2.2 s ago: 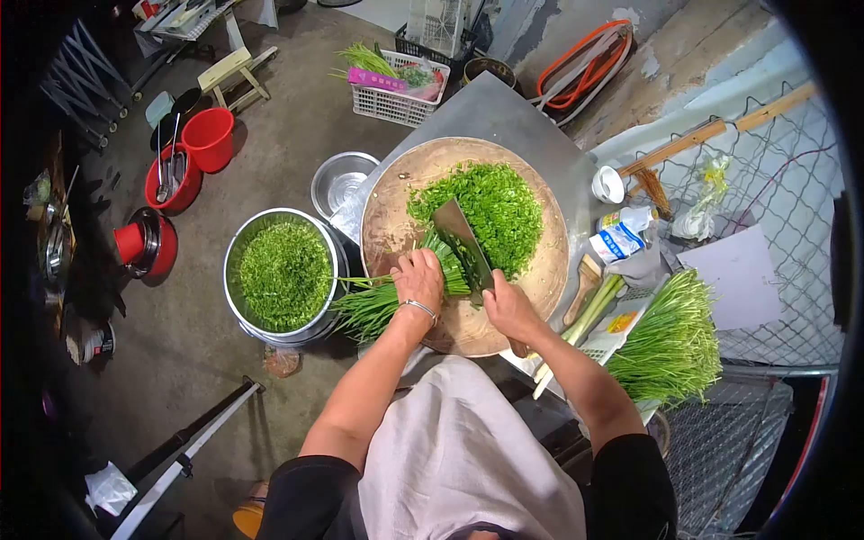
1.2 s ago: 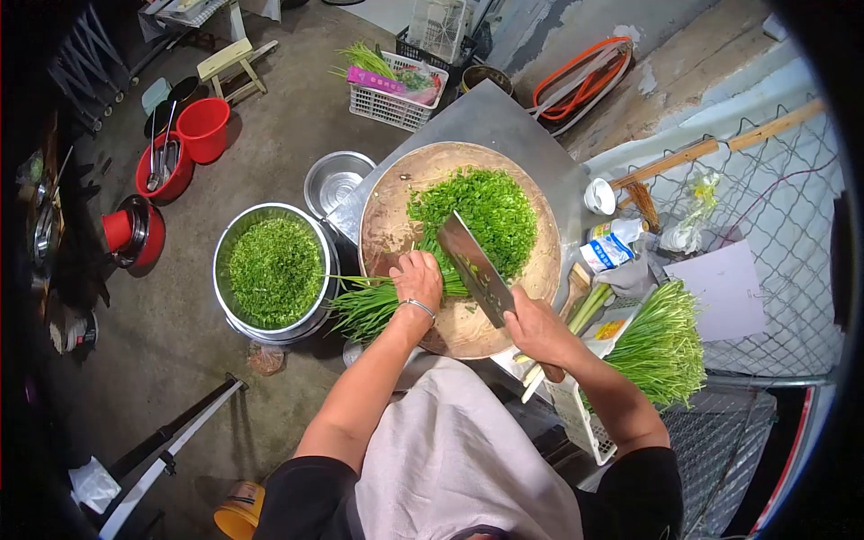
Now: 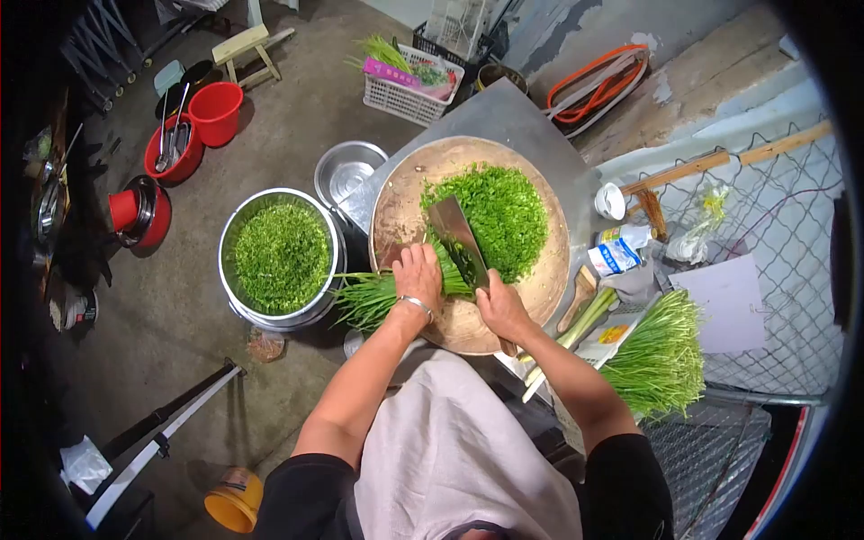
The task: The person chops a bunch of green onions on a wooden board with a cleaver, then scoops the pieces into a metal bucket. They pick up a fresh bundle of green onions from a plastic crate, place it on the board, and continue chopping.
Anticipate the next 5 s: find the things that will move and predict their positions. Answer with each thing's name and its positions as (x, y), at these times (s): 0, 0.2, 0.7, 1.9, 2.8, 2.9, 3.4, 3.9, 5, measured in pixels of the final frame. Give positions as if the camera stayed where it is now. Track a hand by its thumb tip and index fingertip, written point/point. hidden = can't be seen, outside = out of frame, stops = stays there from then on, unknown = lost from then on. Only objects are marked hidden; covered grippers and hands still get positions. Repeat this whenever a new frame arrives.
cleaver with wooden handle: (460, 244) (472, 250) (449, 244) (462, 242) (459, 245) (467, 251) (453, 249) (453, 264) (477, 251)
bunch of green onions: (402, 285) (397, 285) (397, 288) (404, 277) (397, 277) (397, 278) (396, 280) (395, 283) (412, 269)
left hand: (433, 290)/(424, 248) (427, 291)/(417, 255) (424, 280)/(418, 255) (447, 292)/(428, 240) (439, 282)/(419, 240) (436, 282)/(417, 243) (436, 283)/(420, 244) (432, 285)/(412, 246) (433, 263)/(437, 252)
right hand: (478, 295)/(487, 281) (500, 298)/(508, 286) (475, 294)/(482, 279) (481, 292)/(490, 280) (481, 292)/(490, 280) (490, 299)/(500, 285) (469, 297)/(479, 287) (479, 308)/(488, 295) (507, 295)/(516, 286)

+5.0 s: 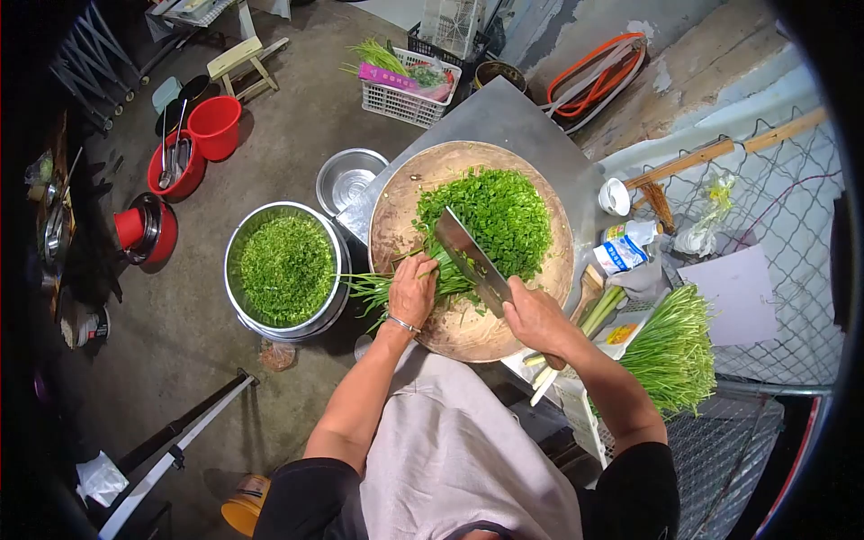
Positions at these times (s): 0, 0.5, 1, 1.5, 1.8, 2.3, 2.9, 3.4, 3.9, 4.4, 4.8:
cleaver with wooden handle: (474, 261) (460, 252) (474, 259) (452, 265) (451, 257) (447, 265) (448, 263) (469, 265) (462, 269) (450, 279) (464, 267)
left hand: (432, 274)/(435, 263) (432, 271)/(431, 261) (428, 280)/(425, 271) (424, 285)/(426, 280) (424, 282)/(424, 278) (419, 288)/(423, 282) (433, 303)/(435, 292) (430, 293)/(433, 282) (428, 292)/(429, 287) (425, 303)/(429, 294) (441, 286)/(443, 280)
right hand: (506, 304)/(516, 294) (483, 297)/(492, 284) (506, 307)/(517, 296) (477, 308)/(487, 299) (477, 298)/(485, 286) (473, 307)/(483, 295) (478, 303)/(487, 293) (502, 313)/(510, 302) (490, 315)/(499, 304) (478, 323)/(487, 312) (497, 306)/(506, 297)

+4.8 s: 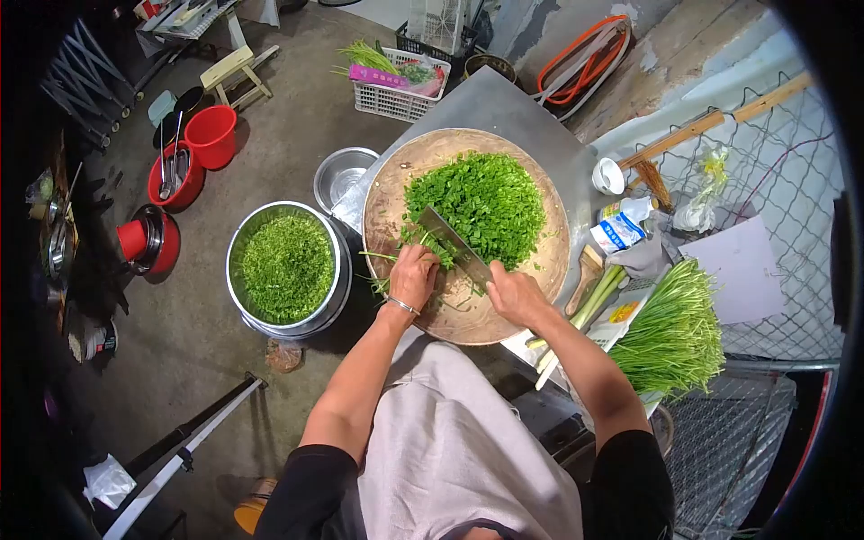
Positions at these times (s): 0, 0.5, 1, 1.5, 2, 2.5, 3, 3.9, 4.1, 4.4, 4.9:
cleaver with wooden handle: (456, 247) (463, 250) (460, 251) (444, 260) (442, 263) (448, 258) (442, 264) (457, 252) (453, 253) stops
left hand: (435, 268)/(437, 262) (428, 271)/(428, 262) (417, 274)/(419, 266) (414, 279)/(418, 268) (420, 285)/(414, 279) (422, 275)/(421, 268) (412, 277)/(417, 269) (420, 271)/(419, 267) (417, 276)/(412, 274) stops
right hand: (491, 284)/(500, 275) (497, 294)/(506, 283) (489, 292)/(499, 284) (479, 303)/(488, 292) (476, 302)/(484, 292) (484, 299)/(492, 289) (479, 295)/(487, 285) (491, 287)/(498, 277) (491, 297)/(499, 286) stops

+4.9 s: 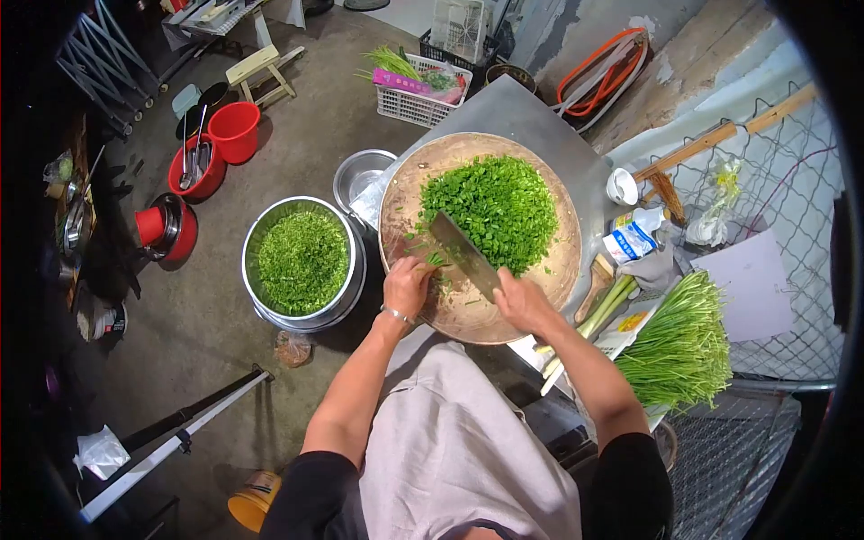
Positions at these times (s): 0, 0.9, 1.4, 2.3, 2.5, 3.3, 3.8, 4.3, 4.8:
cleaver with wooden handle: (466, 256) (458, 263) (450, 267) (447, 271) (463, 258) (441, 275) (432, 286) (486, 241) (555, 309)
bunch of green onions: (427, 262) (431, 266) (427, 271) (418, 276) (429, 260) (416, 281) hidden hidden hidden
left hand: (426, 276)/(428, 272) (422, 278)/(426, 269) (425, 278)/(422, 273) (415, 286)/(412, 282) (427, 273)/(427, 269) (396, 280)/(396, 277) (329, 323)/(328, 321) (343, 290)/(342, 286) (468, 221)/(443, 168)
right hand: (496, 293)/(505, 285) (490, 302)/(499, 291) (482, 307)/(491, 296) (481, 306)/(489, 295) (492, 296)/(501, 286) (477, 311)/(484, 297) (471, 320)/(477, 304) (506, 282)/(513, 270) (545, 338)/(544, 342)

